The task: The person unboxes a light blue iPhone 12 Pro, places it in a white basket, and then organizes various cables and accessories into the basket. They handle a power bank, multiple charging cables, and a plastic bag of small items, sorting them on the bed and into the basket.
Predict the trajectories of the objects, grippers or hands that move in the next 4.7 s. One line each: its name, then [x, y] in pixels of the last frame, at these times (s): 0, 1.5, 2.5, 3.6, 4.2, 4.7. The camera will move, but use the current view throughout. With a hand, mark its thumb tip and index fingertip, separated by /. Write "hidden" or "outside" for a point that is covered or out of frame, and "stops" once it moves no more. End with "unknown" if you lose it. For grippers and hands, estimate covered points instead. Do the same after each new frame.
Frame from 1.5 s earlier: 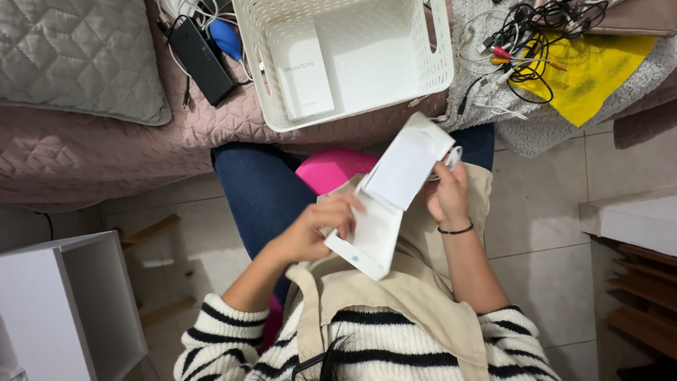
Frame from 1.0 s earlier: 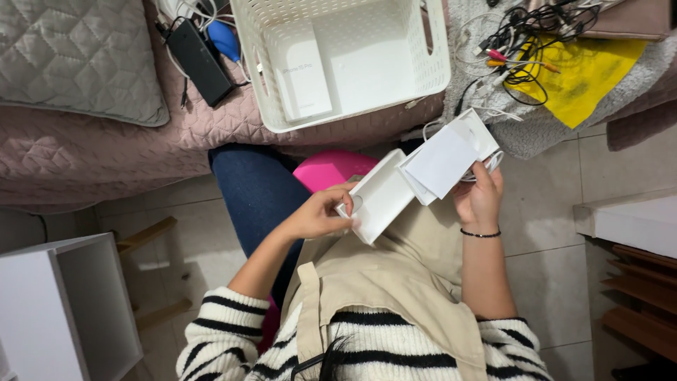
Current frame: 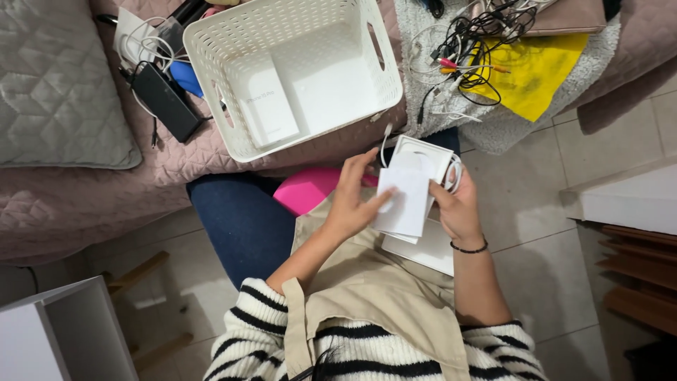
white phone box base: [419, 175] [374, 200] [367, 193] [356, 190] [368, 194] [350, 177]
coiled white charging cable: [453, 174] [413, 174] [374, 186] [354, 184] [363, 187] [348, 178]
left hand: [391, 192]/[376, 150] [367, 187]/[370, 186] [350, 178]/[360, 187] [354, 173]/[353, 180] [373, 193]/[360, 181] [351, 178]/[343, 168]
right hand: [427, 184]/[438, 170] [400, 177]/[405, 178] [387, 183]/[399, 159] [362, 209]/[356, 182] [368, 196]/[368, 193] [344, 245]/[339, 241]

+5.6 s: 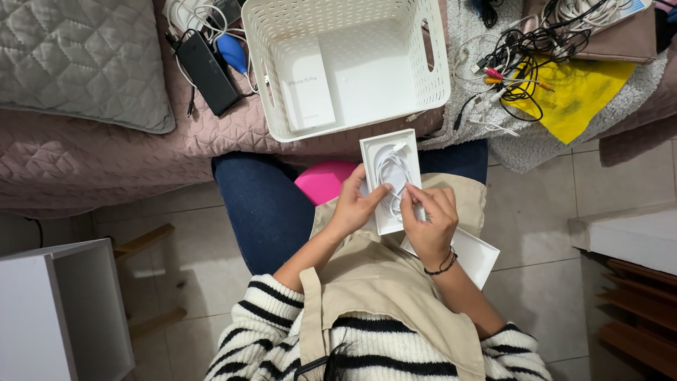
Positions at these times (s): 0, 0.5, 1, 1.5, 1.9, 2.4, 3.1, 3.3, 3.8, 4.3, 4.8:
white phone box lid with blue iPhone picture: [461, 252] [461, 252] [461, 252] [461, 252] [461, 252] [461, 252] [461, 252] [461, 252] [461, 252] [449, 255] [452, 223]
white phone box base: [392, 181] [394, 187] [420, 179] [397, 187] [397, 191] [405, 197] [403, 201] [401, 200] [397, 193] [389, 190] [391, 190]
white paper inserts: hidden hidden [363, 175] [402, 187] [399, 191] [406, 195] [401, 198] [400, 197] [398, 191] [389, 188] [391, 190]
coiled white charging cable: [394, 180] [395, 187] [419, 179] [414, 196] [411, 211] [406, 229] [399, 235] [398, 234] [397, 226] [392, 222] [398, 225]
left hand: [393, 186]/[386, 167] [394, 194]/[388, 170] [361, 177]/[343, 129] [401, 184]/[384, 156] [400, 185]/[388, 159] [413, 218]/[397, 165] [409, 215]/[403, 168] [406, 214]/[399, 167] [400, 197]/[376, 143] [396, 199]/[401, 178] [401, 214]/[401, 180]
right hand: [406, 190]/[407, 182] [400, 187]/[398, 173] [428, 178]/[429, 164] [406, 190]/[408, 170] [417, 192]/[407, 179] [414, 181]/[416, 184] [414, 183]/[418, 163] [409, 190]/[415, 162] [416, 209]/[451, 168] [453, 260]/[450, 250] [465, 261]/[457, 214]

